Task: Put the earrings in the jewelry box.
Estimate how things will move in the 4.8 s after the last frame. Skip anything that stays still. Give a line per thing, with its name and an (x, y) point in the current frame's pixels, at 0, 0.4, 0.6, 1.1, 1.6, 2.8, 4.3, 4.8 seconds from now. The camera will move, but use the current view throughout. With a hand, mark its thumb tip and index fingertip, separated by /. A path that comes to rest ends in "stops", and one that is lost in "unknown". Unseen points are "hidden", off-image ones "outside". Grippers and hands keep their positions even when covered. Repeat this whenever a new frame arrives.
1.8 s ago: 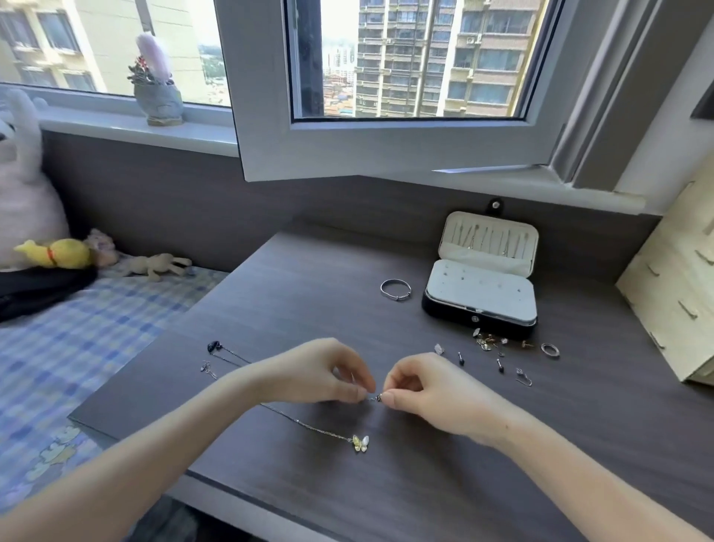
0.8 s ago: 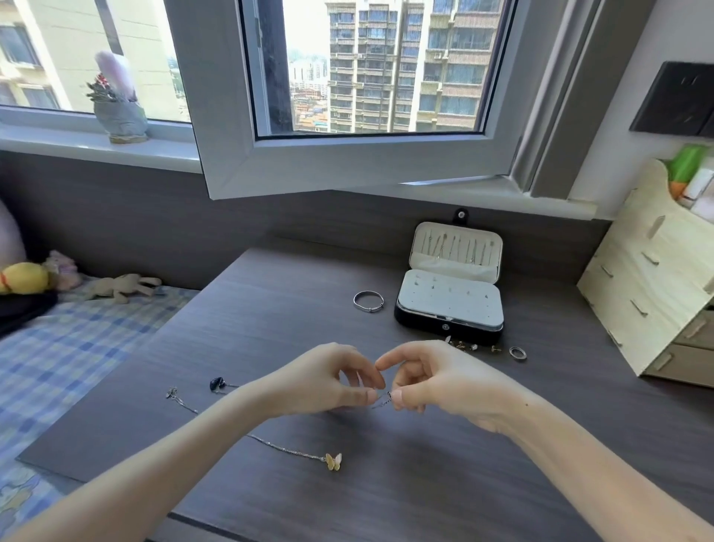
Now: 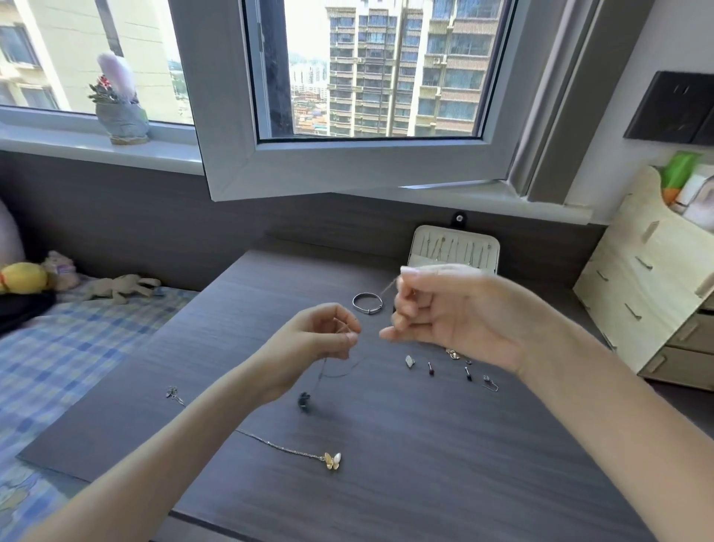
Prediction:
necklace with dark pendant: (305, 400) (363, 347) (406, 305) (527, 251) (466, 238) (453, 253) (454, 252) hidden
left hand: (358, 339)/(358, 335) (377, 310)/(386, 323) (407, 298)/(414, 315) (422, 263)/(441, 252) (439, 265)/(437, 270) (438, 265)/(439, 265) (435, 265)/(437, 265) (432, 264)/(436, 260)
right hand: (395, 282)/(399, 297) (431, 206)/(428, 217) (472, 146)/(465, 155) (497, 64)/(493, 77) (478, 109)/(477, 120) (456, 183)/(452, 192) (457, 230)/(463, 234) (447, 257)/(450, 262)

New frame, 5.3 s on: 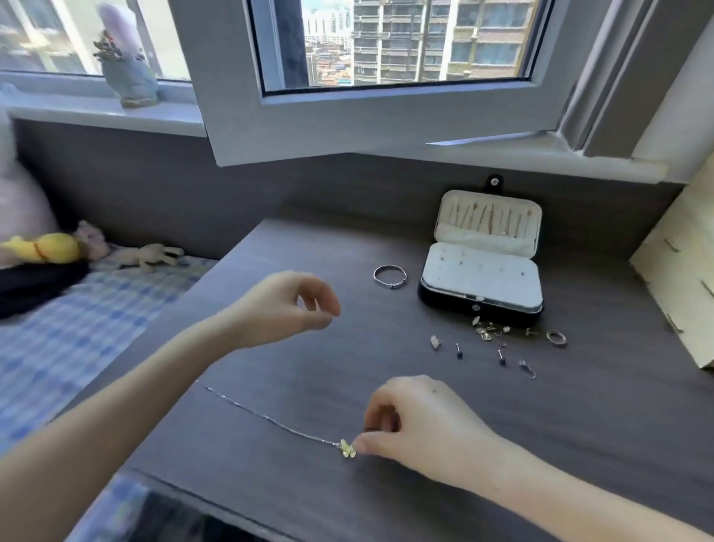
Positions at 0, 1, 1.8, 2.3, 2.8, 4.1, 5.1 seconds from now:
gold butterfly necklace: (348, 448) (433, 405) (509, 405) (608, 444) (536, 468) (583, 364) (516, 199)
left hand: (333, 317)/(340, 318) (424, 408)/(423, 415) (412, 350)/(414, 356) (384, 328)/(383, 323) (556, 280)/(557, 273) (622, 105)/(613, 156) (489, 245)/(487, 247)
right hand: (346, 437)/(365, 429) (437, 412)/(406, 390) (534, 432)/(464, 402) (586, 440)/(565, 438) (524, 464)/(502, 459) (576, 143)/(567, 194) (539, 74)/(537, 97)

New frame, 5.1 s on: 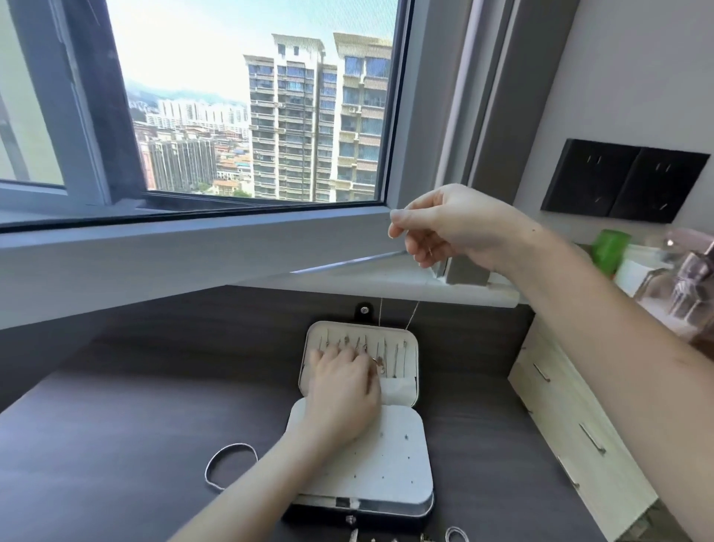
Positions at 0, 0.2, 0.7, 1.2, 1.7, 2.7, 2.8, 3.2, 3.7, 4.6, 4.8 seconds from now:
white perforated earring panel of the jewelry box: (366, 456) (366, 456) (366, 456) (366, 456) (366, 456) (366, 456) (366, 456) (366, 456) (366, 456) (353, 425) (359, 370)
left hand: (369, 387)/(366, 391) (367, 380)/(363, 390) (370, 379)/(364, 387) (371, 380)/(364, 387) (371, 381)/(363, 388) (369, 382)/(363, 389) (370, 381)/(362, 388) (370, 384)/(364, 390) (370, 382)/(363, 388) (251, 445)/(255, 438) (258, 473)/(244, 463)
right hand: (386, 215)/(388, 238) (386, 226)/(386, 247) (375, 271)/(379, 289) (376, 314)/(387, 323) (388, 312)/(395, 320) (370, 314)/(388, 310) (367, 320)/(387, 311) (389, 354)/(395, 331) (382, 370)/(400, 321) (429, 435)/(433, 457) (427, 358)/(422, 364)

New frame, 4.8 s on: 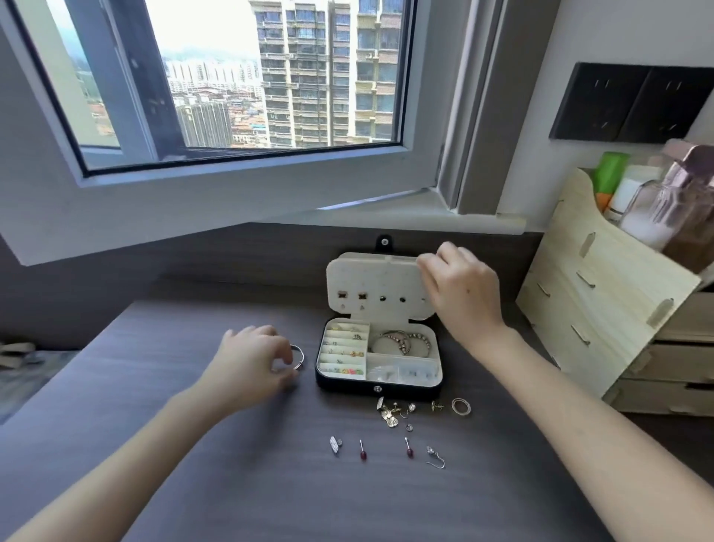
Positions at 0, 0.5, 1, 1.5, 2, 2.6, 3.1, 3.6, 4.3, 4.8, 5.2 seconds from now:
silver bangle: (290, 358) (341, 321) (393, 337) (395, 343) (389, 344) stops
silver ring: (461, 407) (461, 407) (453, 405) (453, 386) (372, 322) (346, 324) (343, 316) (347, 312) (335, 329) (345, 337) (346, 335)
left hand: (304, 362)/(293, 358) (329, 305)/(329, 315) (368, 313)/(372, 319) (378, 316)/(383, 320) (370, 322)/(368, 329) (330, 320)/(339, 320) (335, 309)/(337, 313) (324, 299)/(325, 302) (328, 324)/(331, 323) (335, 327)/(338, 326) (336, 325)/(337, 329)
right hand: (438, 274)/(433, 278) (445, 305)/(436, 307) (447, 410)/(455, 413) (451, 383)/(456, 395) (370, 311)/(366, 331) (342, 318)/(344, 326) (338, 310)/(335, 317) (346, 307)/(344, 316) (339, 325)/(343, 331) (355, 326)/(353, 327) (359, 326)/(353, 327)

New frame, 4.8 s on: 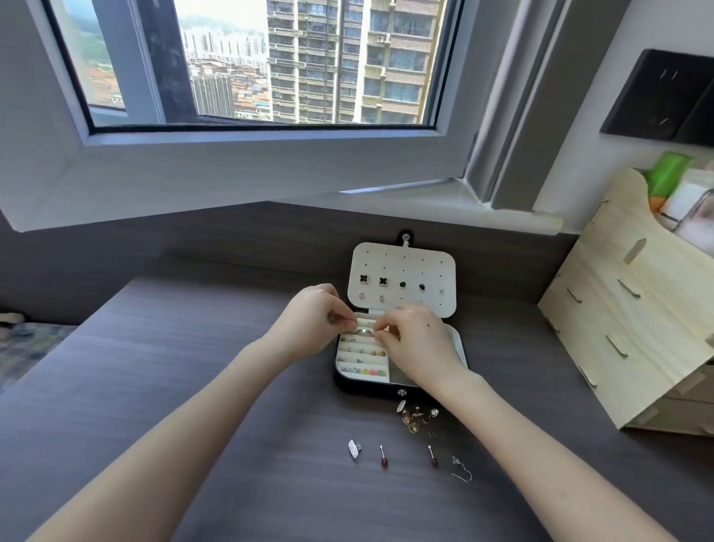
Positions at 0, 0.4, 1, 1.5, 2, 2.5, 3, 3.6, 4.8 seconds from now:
white oval stud earring: (354, 449) (354, 449) (354, 449) (352, 445) (405, 366) (434, 328) (412, 245) (402, 245) (369, 270)
left hand: (353, 321)/(356, 319) (355, 319)/(355, 323) (345, 316)/(346, 321) (333, 426)/(338, 416) (407, 364)/(411, 369) (420, 308)/(419, 319) (350, 253)/(353, 257) (350, 258)/(354, 261) (360, 242)/(363, 247)
right hand: (376, 321)/(373, 322) (380, 321)/(372, 321) (382, 452)/(382, 440) (347, 464)/(355, 458) (412, 366)/(402, 366) (432, 329)/(426, 327) (418, 242)/(412, 247) (407, 243)/(413, 257) (375, 263)/(373, 266)

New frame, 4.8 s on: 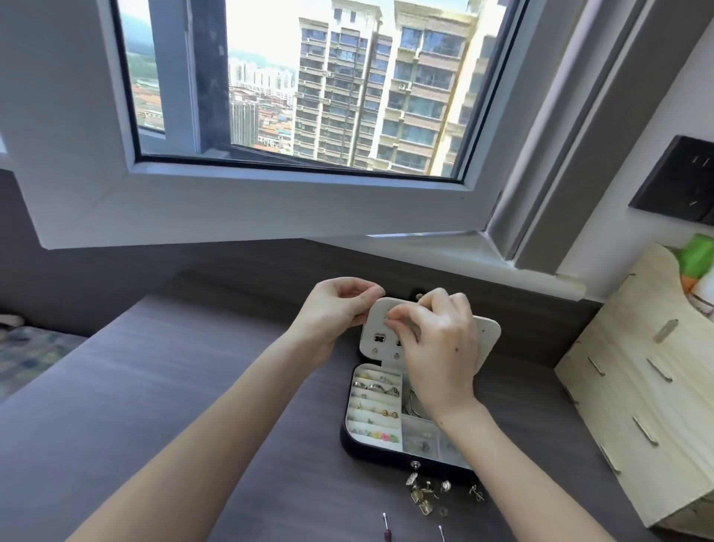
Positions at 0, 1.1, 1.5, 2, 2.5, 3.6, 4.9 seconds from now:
white perforated earring panel of the jewelry box: (427, 335) (432, 384) (432, 383) (432, 382) (433, 379) (433, 376) (434, 355)
white oval stud earring: (388, 318) (384, 374) (384, 371) (384, 371) (386, 369) (383, 365) (379, 354)
left hand: (382, 289)/(384, 295) (379, 362)/(382, 368) (380, 360)/(386, 365) (385, 359)/(389, 363) (389, 364)/(393, 361) (389, 352)/(386, 358) (373, 349)/(383, 338)
right hand: (395, 313)/(393, 316) (377, 364)/(389, 367) (377, 363)/(391, 367) (379, 360)/(391, 365) (381, 358)/(393, 363) (381, 352)/(393, 357) (386, 332)/(394, 334)

